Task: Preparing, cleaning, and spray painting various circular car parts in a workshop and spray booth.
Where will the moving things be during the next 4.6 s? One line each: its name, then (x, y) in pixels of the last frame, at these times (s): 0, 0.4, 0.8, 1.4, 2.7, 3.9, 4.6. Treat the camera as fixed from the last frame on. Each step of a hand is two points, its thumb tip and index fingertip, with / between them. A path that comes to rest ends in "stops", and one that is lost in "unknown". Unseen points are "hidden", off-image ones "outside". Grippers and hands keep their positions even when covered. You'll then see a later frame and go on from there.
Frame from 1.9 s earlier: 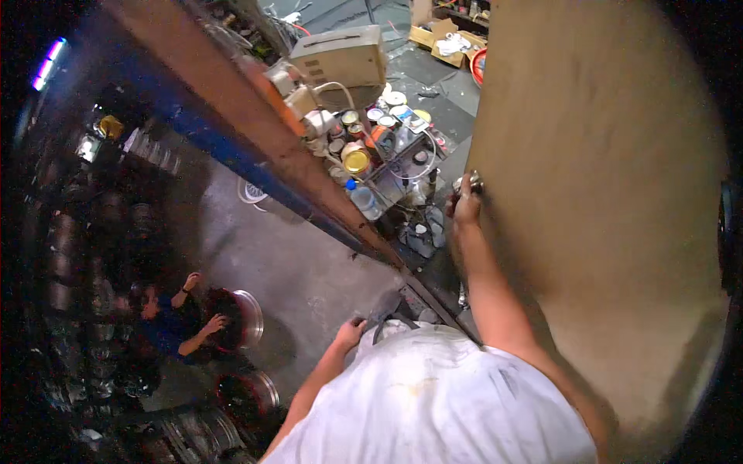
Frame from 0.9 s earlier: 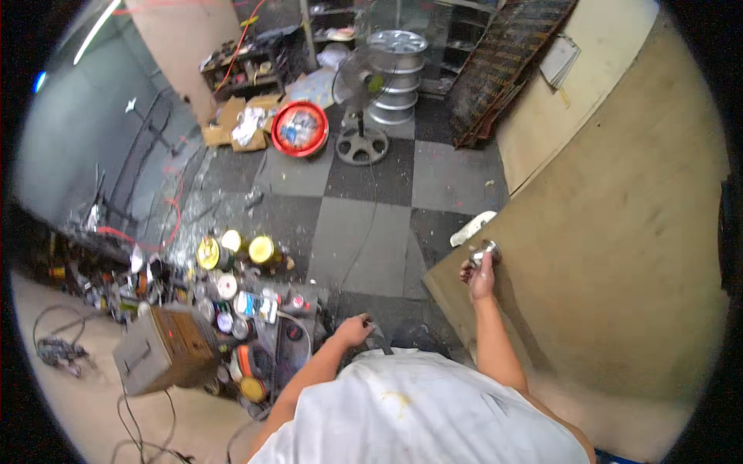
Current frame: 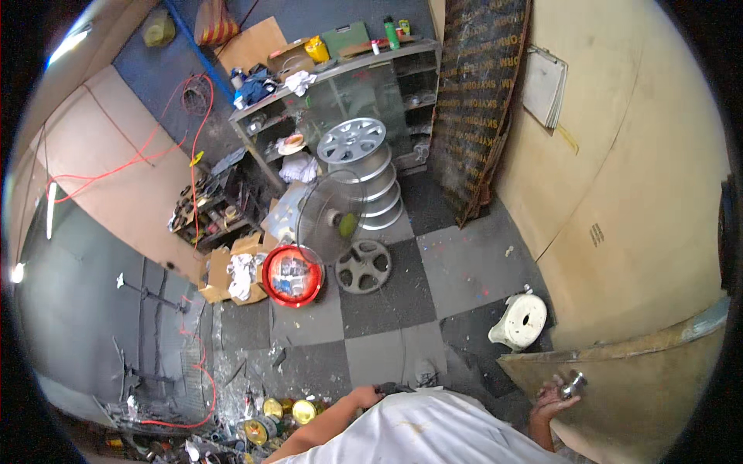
brown door with metal knob: (621, 394) (354, 84) stops
green aerosol can: (391, 34) (391, 34) (391, 34) (391, 34) (391, 34) (374, 28) (373, 28)
left hand: (387, 395)/(380, 390) (428, 326)/(426, 318) (409, 265)/(404, 266) (428, 198)/(427, 199) (380, 58)/(378, 56) stops
right hand: (580, 400)/(560, 378) (532, 364)/(520, 358) (477, 256)/(479, 255) (487, 186)/(486, 192) (402, 31)/(406, 27) (371, 28)/(373, 25) (379, 48)/(375, 47)

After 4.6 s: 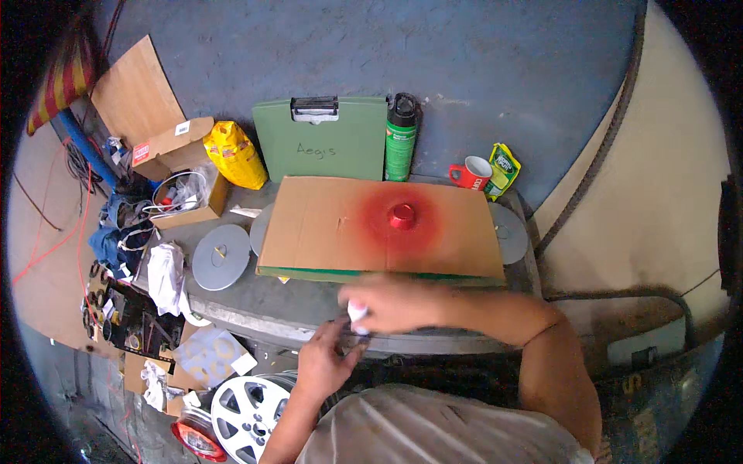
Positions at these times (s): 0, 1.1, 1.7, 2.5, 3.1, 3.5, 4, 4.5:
small white bottle with pink cap: (359, 316) (419, 173) stops
round silver wheel center cap: (221, 258) (221, 258) (209, 260) (246, 443) (260, 451) (229, 429) outside outside
white wiping cloth: (166, 278) (166, 278) (166, 278) (166, 278) (162, 217) (199, 339) (330, 428) outside
small yellow masking plug: hidden (215, 251) (208, 250) (245, 439) (259, 447) (225, 423) hidden hidden
small yellow masking plug: hidden (221, 253) (216, 255) (255, 442) (269, 451) (237, 428) hidden hidden
left hand: (360, 349)/(345, 324) (207, 291)/(214, 288) (199, 272)/(199, 276) (234, 452)/(244, 431) (242, 455)/(254, 437) (210, 430)/(218, 409) outside outside
right hand: (360, 331)/(351, 306) (425, 174)/(424, 154) (337, 349)/(319, 322) (203, 363)/(196, 340) (142, 186)/(156, 173) (206, 379)/(179, 332) (313, 439)/(311, 419) outside

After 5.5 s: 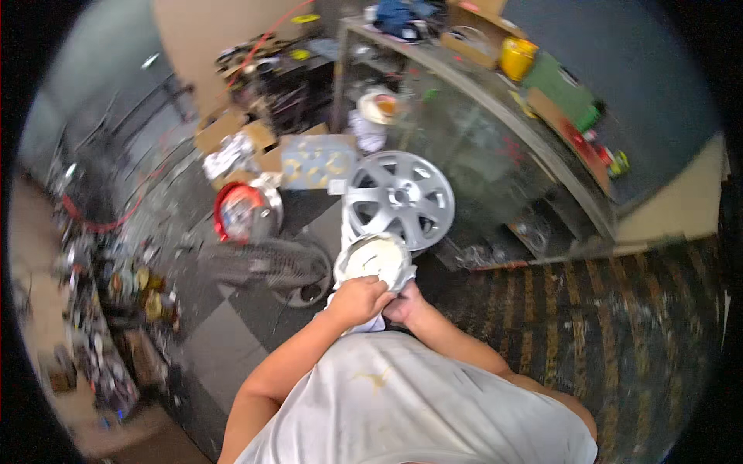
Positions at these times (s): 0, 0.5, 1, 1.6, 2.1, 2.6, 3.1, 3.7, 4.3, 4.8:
round silver wheel center cap: (375, 262) (376, 254) (373, 253) (255, 374) (190, 442) (158, 384) (94, 310) (71, 230) (172, 185) (142, 126)
white wiping cloth: (354, 255) (413, 324) (514, 118) (501, 107) stops
small yellow masking plug: hidden hidden (361, 270) (262, 348) (227, 408) (173, 393) (114, 328) (87, 248) hidden hidden
small yellow masking plug: hidden hidden (364, 281) (278, 352) (238, 412) (182, 393) (119, 326) (90, 248) hidden hidden
left hand: (390, 294)/(377, 295) (343, 264)/(354, 281) (330, 281)/(351, 285) (236, 393)/(237, 355) (212, 436)/(210, 410) (172, 403)/(172, 397) (110, 341)/(118, 337) (81, 261)/(91, 259) (107, 184)/(115, 186) (107, 154)/(112, 156)
right hand: (391, 262)/(370, 263) (417, 328)/(410, 320) (526, 110)/(527, 101) (324, 269)/(318, 266) (233, 380)/(232, 376) (172, 374)/(167, 363) (110, 301)/(107, 296) (88, 231)/(90, 221) (193, 206)/(200, 206) (165, 138)/(170, 137)

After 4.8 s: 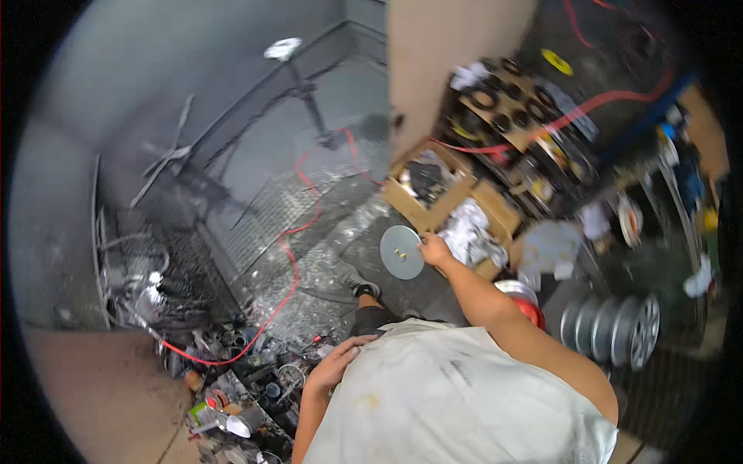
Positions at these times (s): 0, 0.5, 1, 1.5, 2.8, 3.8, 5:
round silver wheel center cap: (402, 252) (343, 154) (278, 48) (279, 50) (271, 46) stops
metal spray gun with cup: (142, 296) (142, 296) (142, 296) (142, 296) (142, 296) (165, 205) (321, 42)
red air hose: (293, 273) (293, 273) (293, 273) (293, 273) (293, 273) (287, 185) (291, 151)
left hand: (360, 348)/(370, 343) (263, 266)/(263, 269) (279, 269)/(281, 275) (263, 267)/(268, 273) (203, 292)/(208, 299) (175, 235)/(171, 239) (316, 76)/(317, 79)
right hand: (417, 247)/(418, 240) (365, 149)/(366, 145) (297, 43)/(302, 45) (296, 43)/(298, 47) (241, 85)/(242, 68) (156, 208)/(162, 187) (293, 40)/(301, 39)

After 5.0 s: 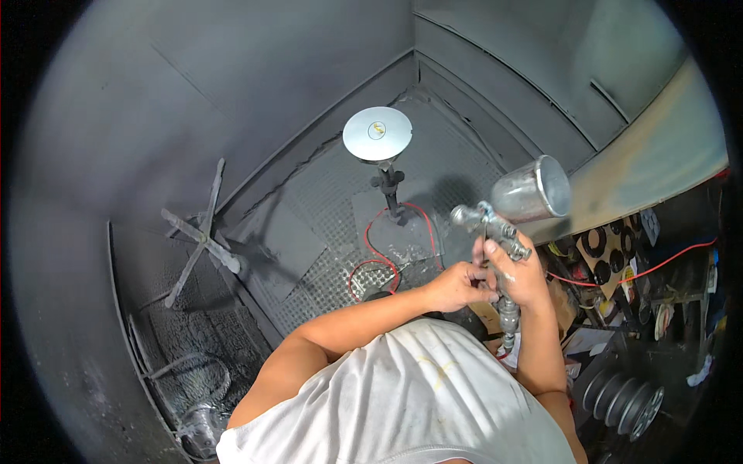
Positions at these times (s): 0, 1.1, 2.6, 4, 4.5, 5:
metal spray gun with cup: (509, 226) (387, 153) (396, 123) (458, 180) (494, 244) (493, 242)
red air hose: (377, 253) (360, 232) (359, 229) (362, 232) (426, 210) (367, 232)
small yellow masking plug: (376, 126) (376, 126) (376, 126) (380, 124) (408, 243) hidden
left hand: (496, 295)/(492, 294) (427, 289)/(434, 280) (395, 284)/(421, 288) (374, 121)/(376, 117) (407, 230)/(411, 232) (438, 305)/(441, 309)
right hand: (486, 244)/(483, 216) (392, 216)/(406, 198) (439, 224)/(462, 209) (464, 253)/(480, 237) (467, 300)/(487, 279) (471, 299)/(486, 276)

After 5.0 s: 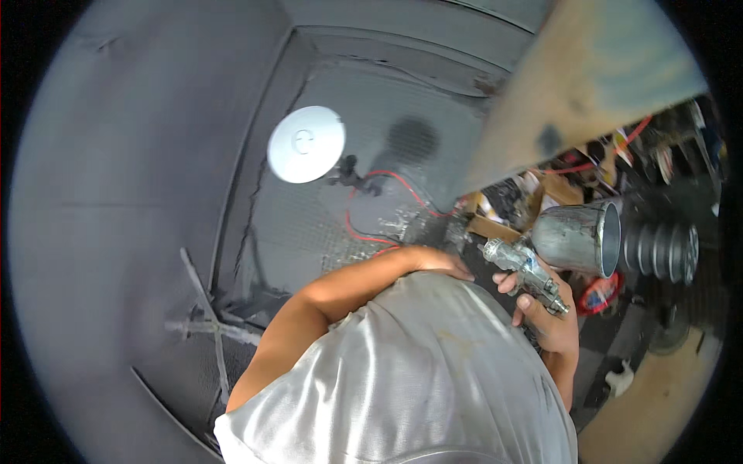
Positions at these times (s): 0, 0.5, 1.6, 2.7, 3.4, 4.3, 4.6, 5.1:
metal spray gun with cup: (540, 262) (455, 247) (467, 230) (492, 218) (524, 210) (514, 211) (463, 266) (532, 200)
red air hose: (354, 232) (298, 252) (285, 244) (315, 247) (299, 239) (297, 239) (293, 237) (301, 242)
left hand: (469, 279)/(472, 277) (397, 273)/(409, 275) (377, 273)/(384, 271) (343, 228)/(349, 221) (297, 194)/(298, 168) (382, 258)/(393, 240) (380, 260)/(391, 241) (292, 181)/(292, 156)
right hand: (521, 300)/(518, 254) (440, 307)/(424, 246) (443, 282)/(454, 223) (467, 263)/(477, 211) (495, 248)/(508, 197) (481, 254)/(494, 205) (439, 314)/(438, 264) (498, 237)/(518, 186)

